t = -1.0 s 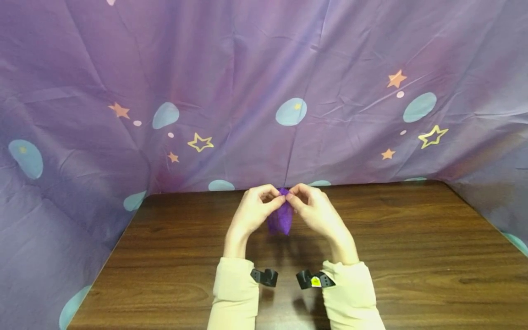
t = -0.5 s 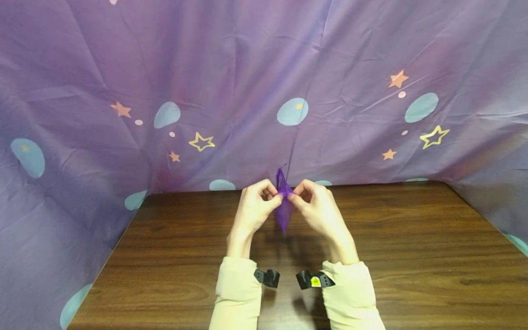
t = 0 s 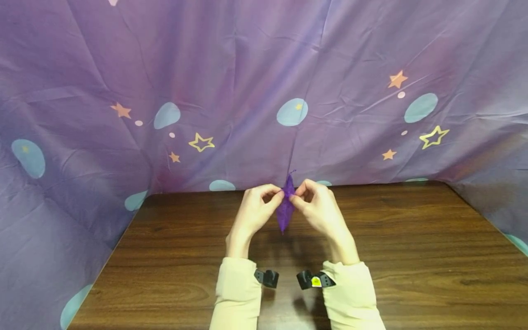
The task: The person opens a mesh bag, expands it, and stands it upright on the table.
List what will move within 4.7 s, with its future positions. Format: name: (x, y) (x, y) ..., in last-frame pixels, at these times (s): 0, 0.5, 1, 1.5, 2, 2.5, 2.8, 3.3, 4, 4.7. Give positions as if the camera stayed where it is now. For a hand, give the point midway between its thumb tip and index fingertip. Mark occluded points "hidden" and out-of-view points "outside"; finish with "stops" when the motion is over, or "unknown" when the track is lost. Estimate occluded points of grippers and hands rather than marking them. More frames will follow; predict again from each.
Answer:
purple mesh drawstring bag: (286, 204) (283, 200) (286, 200) (295, 199) (286, 189) (286, 190) (287, 191) (289, 186) (284, 178) (287, 176)
left hand: (291, 193) (289, 194) (289, 193) (296, 200) (290, 196) (287, 196) (299, 207) (292, 204) (290, 198) (295, 201)

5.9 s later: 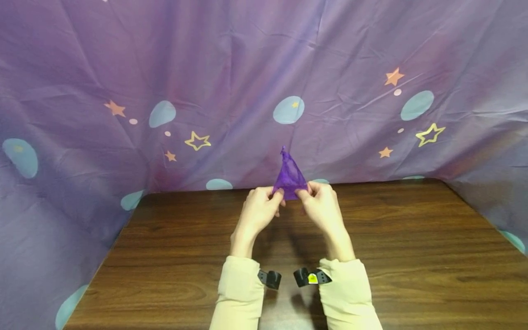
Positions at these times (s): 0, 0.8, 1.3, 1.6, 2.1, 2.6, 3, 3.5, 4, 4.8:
purple mesh drawstring bag: (290, 177) (285, 187) (290, 192) (288, 197) (287, 203) (286, 203) (286, 198) (287, 196) (290, 193) (292, 186)
left hand: (291, 196) (292, 205) (289, 186) (289, 191) (289, 191) (288, 190) (283, 189) (287, 189) (286, 189) (293, 195)
right hand: (307, 195) (300, 183) (303, 191) (301, 191) (301, 191) (301, 194) (303, 194) (302, 190) (306, 189) (310, 183)

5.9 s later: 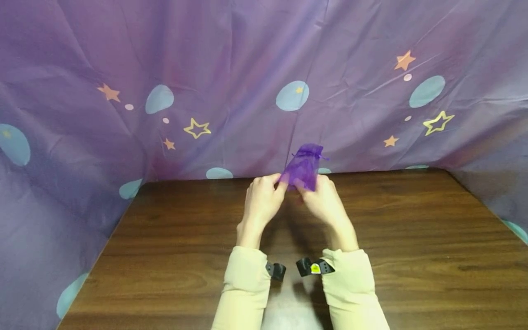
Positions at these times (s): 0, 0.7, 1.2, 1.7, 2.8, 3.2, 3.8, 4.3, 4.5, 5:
purple mesh drawstring bag: (303, 168) (301, 169) (303, 169) (301, 169) (304, 166) (298, 166) (295, 172) (294, 184) stops
right hand: (302, 181) (303, 186) (303, 187) (303, 185) (307, 182) (315, 170) (312, 178) (304, 178) (302, 179) (308, 179)

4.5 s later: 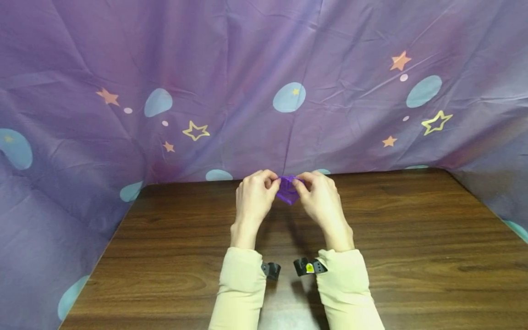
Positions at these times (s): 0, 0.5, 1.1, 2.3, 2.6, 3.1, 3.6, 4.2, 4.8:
purple mesh drawstring bag: (287, 189) (289, 188) (292, 170) (285, 160) (284, 161) (280, 159) (286, 160) (280, 172) (286, 173)
left hand: (286, 179) (287, 179) (295, 191) (283, 173) (282, 174) (277, 173) (290, 178) (284, 186) (283, 177)
right hand: (300, 180) (305, 179) (312, 168) (301, 174) (299, 172) (298, 171) (304, 170) (299, 168) (308, 172)

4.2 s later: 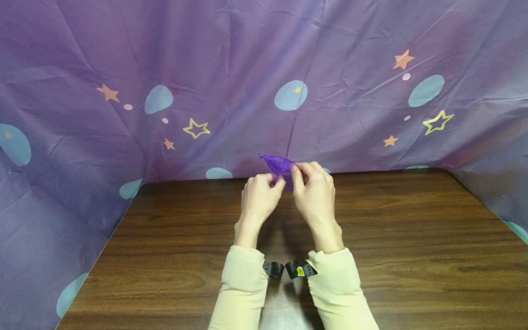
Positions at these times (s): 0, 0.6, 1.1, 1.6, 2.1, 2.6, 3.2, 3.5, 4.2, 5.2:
purple mesh drawstring bag: (281, 171) (287, 171) (289, 169) (287, 168) (290, 164) (285, 162) (284, 162) (290, 161) (279, 157) (283, 165)
left hand: (285, 184) (283, 176) (290, 172) (289, 174) (289, 169) (286, 165) (286, 167) (288, 167) (273, 161) (275, 163)
right hand: (300, 167) (309, 171) (309, 170) (310, 169) (313, 166) (310, 167) (302, 164) (307, 165) (299, 169) (301, 166)

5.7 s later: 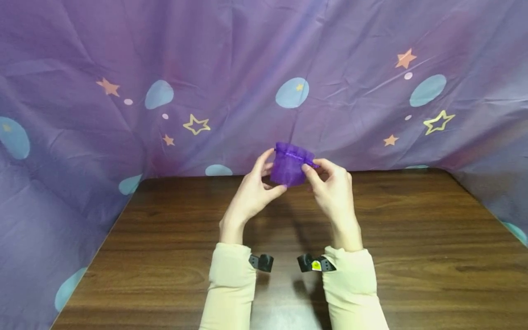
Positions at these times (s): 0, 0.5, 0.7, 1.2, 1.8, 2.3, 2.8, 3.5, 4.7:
purple mesh drawstring bag: (290, 165) (283, 185) (285, 184) (286, 175) (282, 169) (275, 173) (271, 165) (281, 166) (285, 206)
left hand: (287, 167) (288, 172) (289, 170) (286, 172) (275, 164) (270, 167) (263, 159) (279, 160) (279, 207)
right hand: (311, 166) (305, 173) (305, 171) (308, 173) (303, 176) (292, 185) (311, 163) (301, 169) (301, 212)

